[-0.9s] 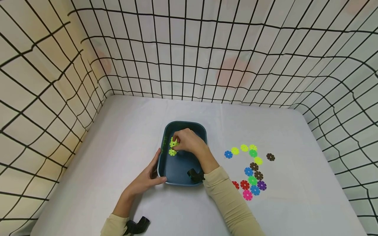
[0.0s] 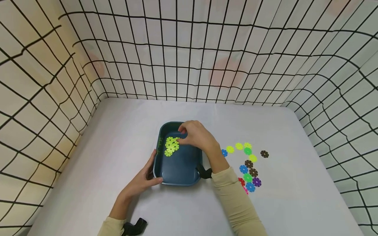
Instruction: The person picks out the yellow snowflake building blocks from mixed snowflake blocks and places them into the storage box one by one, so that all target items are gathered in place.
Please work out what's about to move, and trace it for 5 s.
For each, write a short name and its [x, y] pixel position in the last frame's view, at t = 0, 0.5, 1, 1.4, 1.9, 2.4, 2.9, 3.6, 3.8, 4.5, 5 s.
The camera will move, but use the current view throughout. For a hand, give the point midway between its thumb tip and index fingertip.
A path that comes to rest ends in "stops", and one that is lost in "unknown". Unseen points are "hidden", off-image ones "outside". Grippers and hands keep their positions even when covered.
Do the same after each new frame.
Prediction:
right hand: [181, 137] [212, 136] [227, 141] [232, 144] [232, 148] stops

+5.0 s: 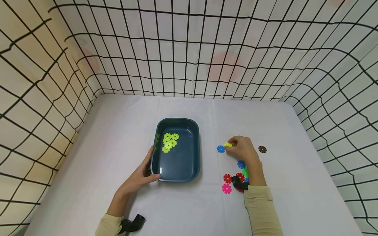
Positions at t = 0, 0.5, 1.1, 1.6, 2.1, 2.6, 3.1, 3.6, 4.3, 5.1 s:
yellow snowflake block: [228, 144] [226, 143] [211, 135] [201, 128] [192, 124] [181, 122] [176, 125] [173, 130] [176, 135] [176, 136]
right hand: [230, 146] [228, 145] [212, 137] [202, 129] [193, 125] [183, 124] [177, 127] [175, 131] [178, 135] [178, 137]

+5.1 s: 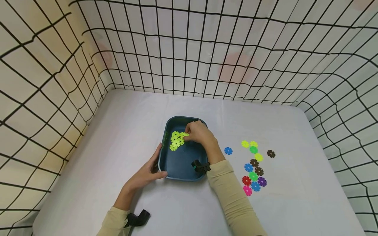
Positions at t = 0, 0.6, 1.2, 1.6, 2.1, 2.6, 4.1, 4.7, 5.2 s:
right hand: [187, 136] [186, 135] [186, 129] [197, 129] [221, 136] [248, 144] [262, 157] stops

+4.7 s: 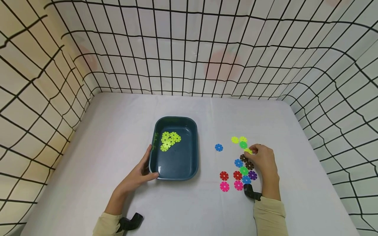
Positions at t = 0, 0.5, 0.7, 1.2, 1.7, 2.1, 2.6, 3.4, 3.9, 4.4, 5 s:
yellow snowflake block: [248, 151] [248, 151] [248, 151] [246, 148] [237, 141] [224, 136] [204, 129] [183, 125] [175, 130] [173, 132] [173, 135]
right hand: [250, 152] [250, 152] [250, 152] [248, 149] [238, 142] [224, 136] [206, 129] [185, 126] [175, 131] [174, 132] [174, 135]

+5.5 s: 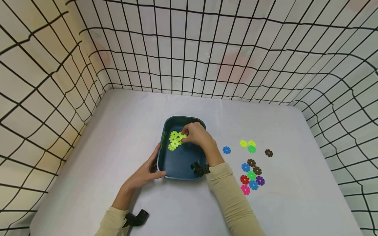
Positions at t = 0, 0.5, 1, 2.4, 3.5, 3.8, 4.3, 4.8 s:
right hand: [184, 137] [184, 137] [182, 136] [225, 129] [252, 139] [254, 142] stops

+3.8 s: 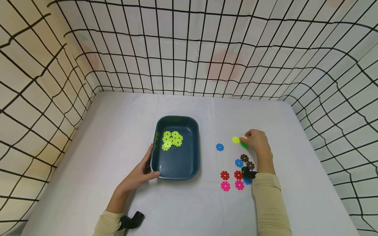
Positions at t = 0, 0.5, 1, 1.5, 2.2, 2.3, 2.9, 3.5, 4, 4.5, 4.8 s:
yellow snowflake block: [243, 138] [244, 138] [243, 138] [242, 138] [242, 136] [243, 136] [239, 129] [225, 124] [203, 120] [188, 120] [185, 119]
right hand: [246, 138] [246, 140] [245, 140] [244, 139] [244, 137] [244, 137] [240, 131] [226, 125] [204, 120] [190, 120] [187, 120]

